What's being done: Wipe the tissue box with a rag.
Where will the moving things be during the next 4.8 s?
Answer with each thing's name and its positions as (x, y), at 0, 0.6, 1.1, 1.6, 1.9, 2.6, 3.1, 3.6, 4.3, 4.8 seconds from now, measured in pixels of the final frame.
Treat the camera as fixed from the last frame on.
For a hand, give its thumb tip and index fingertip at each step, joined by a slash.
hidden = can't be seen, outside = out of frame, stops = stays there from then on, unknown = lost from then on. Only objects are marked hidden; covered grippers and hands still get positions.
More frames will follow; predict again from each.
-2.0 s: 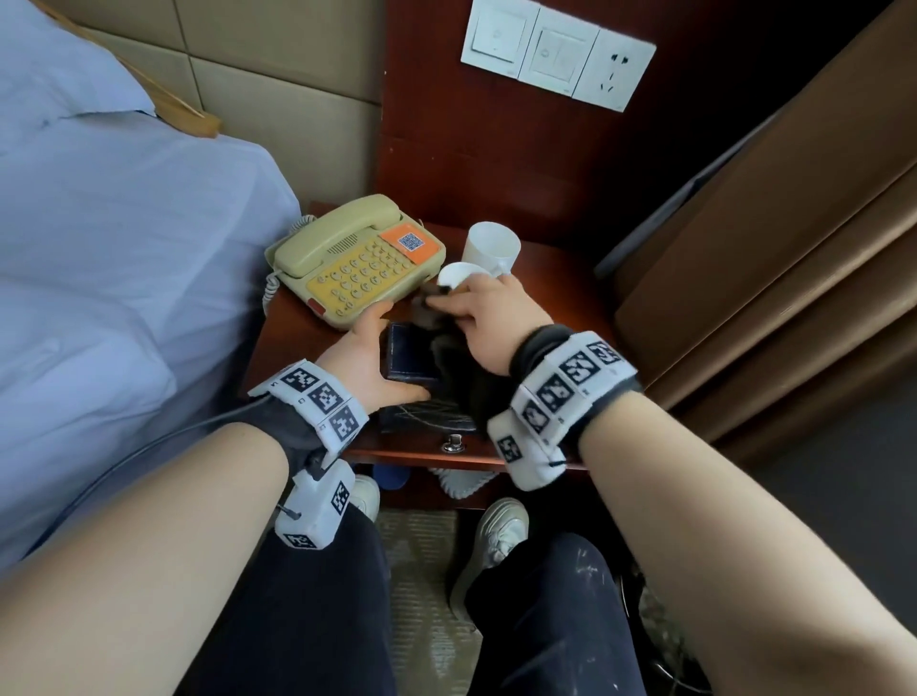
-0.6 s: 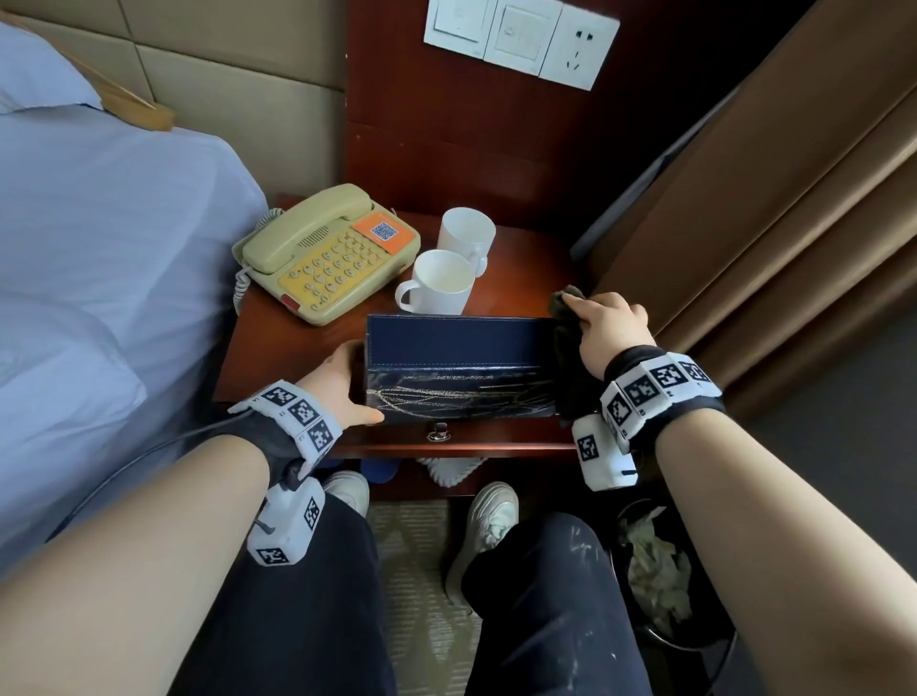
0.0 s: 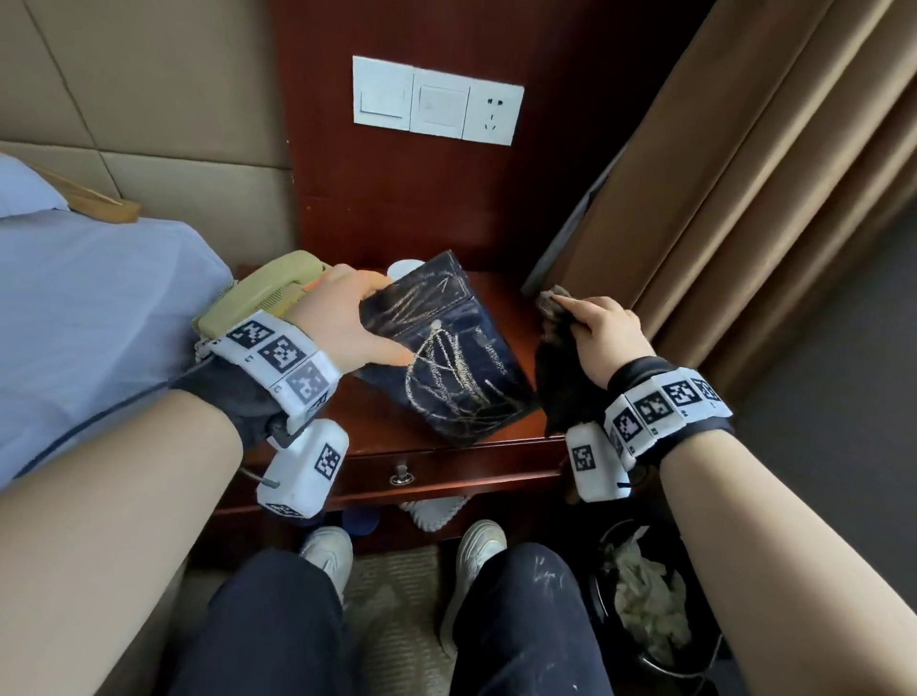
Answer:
dark blue tissue box: (447, 349) (483, 369) (475, 375) (469, 376) (470, 377) (452, 379) (452, 387) (463, 373) (480, 376) (508, 382)
dark gray rag: (562, 366) (562, 343) (528, 325) (513, 311) (540, 307) (452, 296) (436, 313) (516, 280) (585, 388) (630, 390)
left hand: (430, 364)/(406, 305) (487, 339)/(463, 298) (490, 340)/(457, 309) (485, 339)/(458, 310) (481, 343)/(445, 262) (440, 353)/(411, 276) (440, 351)/(389, 254) (437, 350)/(402, 261) (495, 358)/(483, 284) (484, 314)/(456, 255)
right hand: (576, 324)/(551, 295) (570, 294)/(514, 275) (535, 299)/(488, 267) (530, 302)/(483, 269) (549, 263)/(492, 254) (473, 291)/(421, 264) (461, 293)/(402, 275) (531, 254)/(480, 212) (604, 356)/(570, 330) (648, 359)/(614, 331)

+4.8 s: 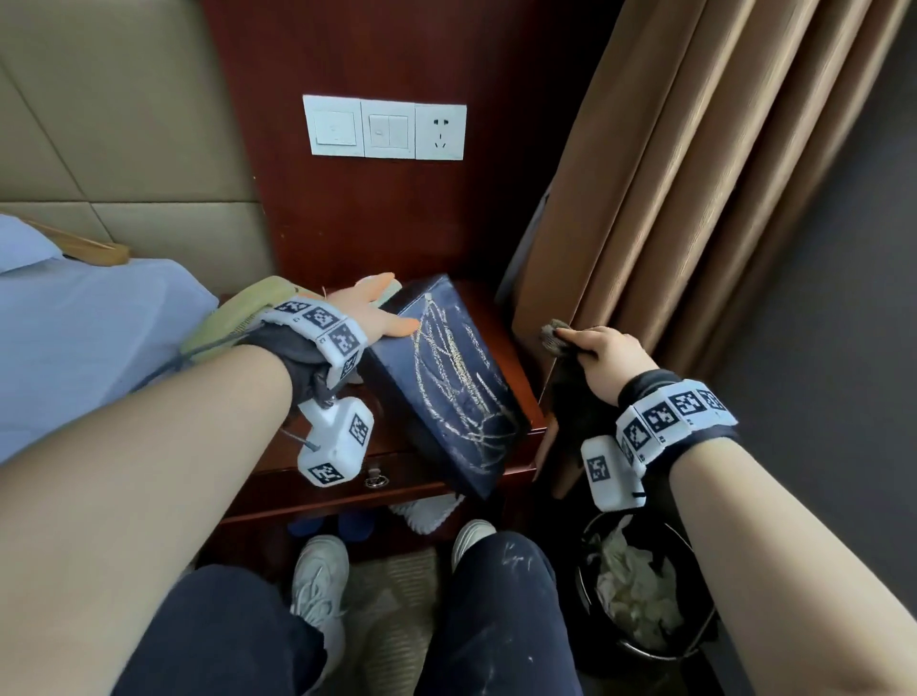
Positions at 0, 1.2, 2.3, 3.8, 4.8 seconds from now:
dark blue tissue box: (447, 382) (435, 410) stops
dark gray rag: (570, 380) (536, 434) (530, 439) (461, 401) (457, 408)
left hand: (415, 321)/(392, 269) (387, 408)/(357, 385) (416, 442)/(417, 392) stops
right hand: (584, 350)/(553, 326) (549, 413)/(530, 392) (533, 412)/(502, 411) (468, 389)/(469, 346) (457, 427)/(454, 411)

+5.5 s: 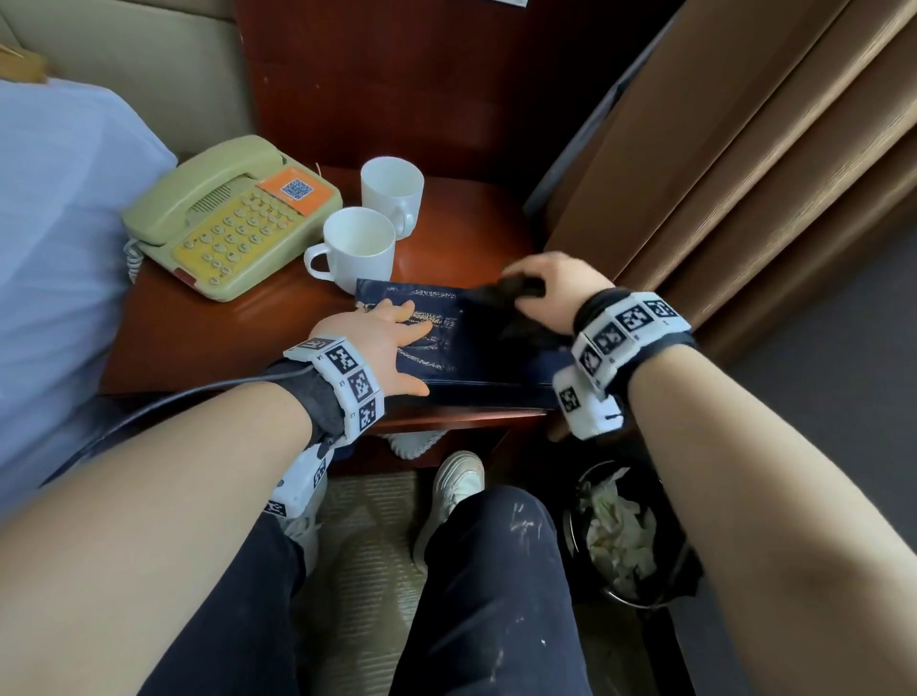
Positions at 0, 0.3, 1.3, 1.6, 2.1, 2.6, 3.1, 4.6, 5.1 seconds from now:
dark blue tissue box: (458, 342) (452, 342) (455, 344) (448, 344) (435, 349) (424, 350) (418, 349) (428, 354) (424, 353)
dark gray rag: (516, 309) (473, 353) (530, 328) (468, 340) (432, 326) (423, 306) (399, 305) (378, 314) (403, 304)
left hand: (433, 381)/(435, 312) (428, 381)/(423, 304) (416, 378)/(417, 302) (401, 383)/(379, 292) (391, 384)/(381, 291) (387, 387)/(359, 308) (375, 399)/(352, 309) (378, 373)/(358, 312) (386, 356)/(370, 321)
right hand: (520, 301)/(499, 278) (489, 367)/(449, 352) (538, 328)/(532, 290) (484, 355)/(459, 324) (445, 339)/(416, 311) (431, 316)/(418, 286) (407, 303)/(391, 281) (405, 318)/(358, 294) (436, 310)/(387, 290)

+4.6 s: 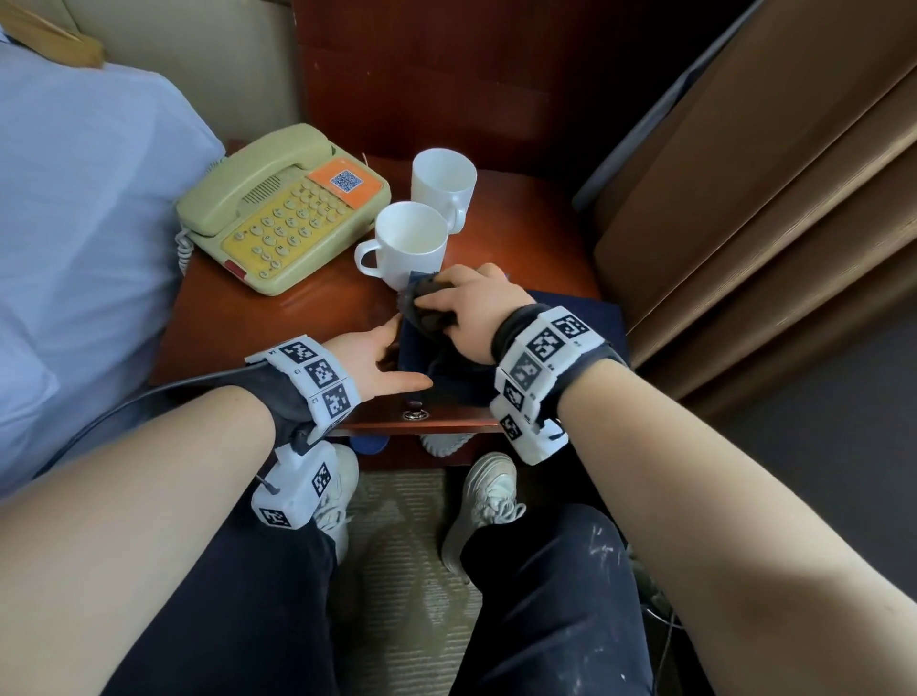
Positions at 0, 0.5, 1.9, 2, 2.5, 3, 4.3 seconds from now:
dark blue tissue box: (487, 362) (484, 361) (655, 676) stops
dark gray rag: (430, 316) (455, 305) (527, 331) (520, 325) (327, 421) (373, 359) (469, 298)
left hand: (429, 377)/(407, 311) (437, 360)/(420, 321) (476, 336)/(494, 295) (483, 321)/(475, 308) (356, 101)/(431, 158) (111, 33)/outside outside
right hand: (458, 321)/(411, 294) (490, 313)/(439, 289) (527, 289)/(543, 203) (526, 292)/(556, 203) (556, 343)/(599, 219) (378, 240)/(449, 310) (595, 254)/(617, 217)

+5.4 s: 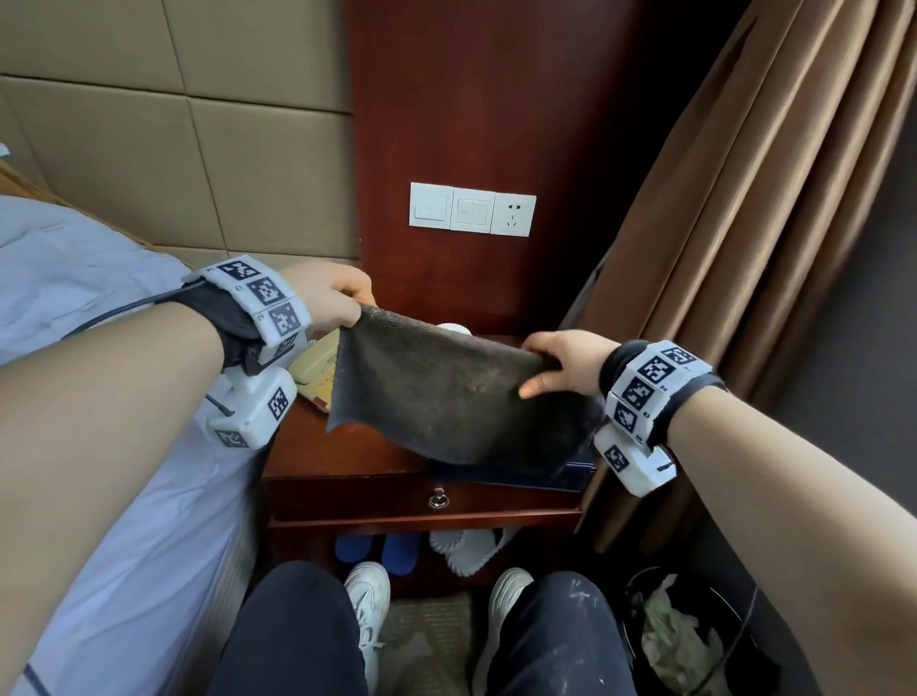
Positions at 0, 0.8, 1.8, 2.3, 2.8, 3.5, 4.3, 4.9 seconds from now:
dark gray rag: (451, 395) (452, 397) (447, 373) (484, 359) (503, 292) (732, 124) outside outside
left hand: (345, 323)/(355, 325) (406, 333)/(417, 335) (424, 294)/(433, 293) (452, 294)/(446, 265) (459, 226)/(460, 201) (701, 44)/(716, 28) outside outside
right hand: (516, 388)/(517, 363) (496, 341)/(501, 357) (472, 307)/(482, 320) (470, 268)/(490, 294) (559, 230)/(561, 207) (822, 26)/(818, 17) outside outside

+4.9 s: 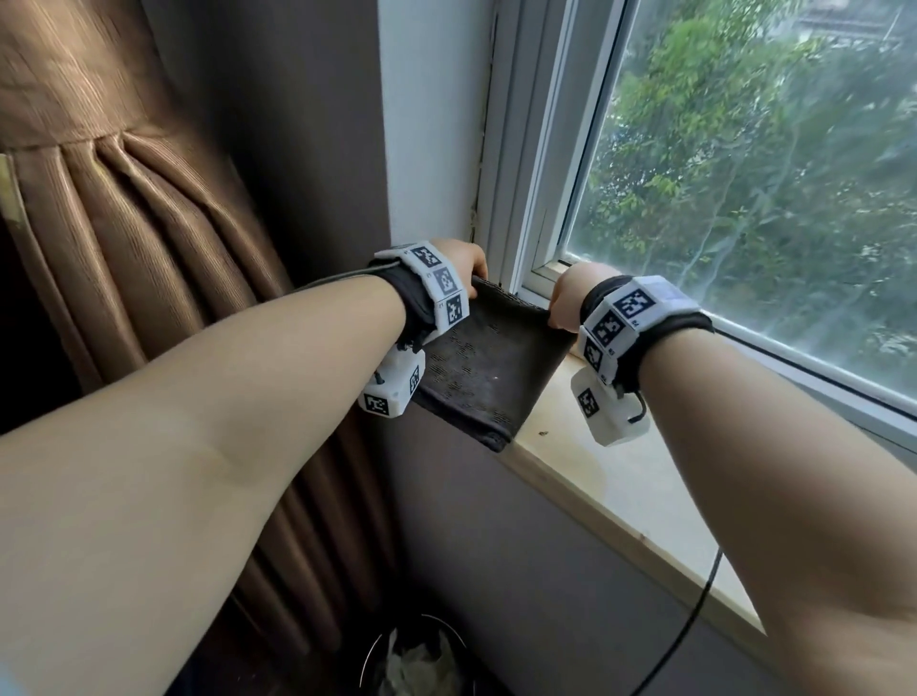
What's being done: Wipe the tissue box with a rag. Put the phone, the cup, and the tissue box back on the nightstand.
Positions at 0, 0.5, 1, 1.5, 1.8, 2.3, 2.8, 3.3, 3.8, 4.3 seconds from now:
dark gray rag: (487, 362) (462, 369) (462, 369) hidden hidden hidden hidden hidden hidden hidden
left hand: (476, 284)/(484, 269) (429, 313)/(437, 289) outside outside outside outside outside outside outside outside
right hand: (556, 306)/(558, 302) (449, 303)/(446, 308) outside outside/(141, 673) outside/(180, 675) outside outside outside outside outside

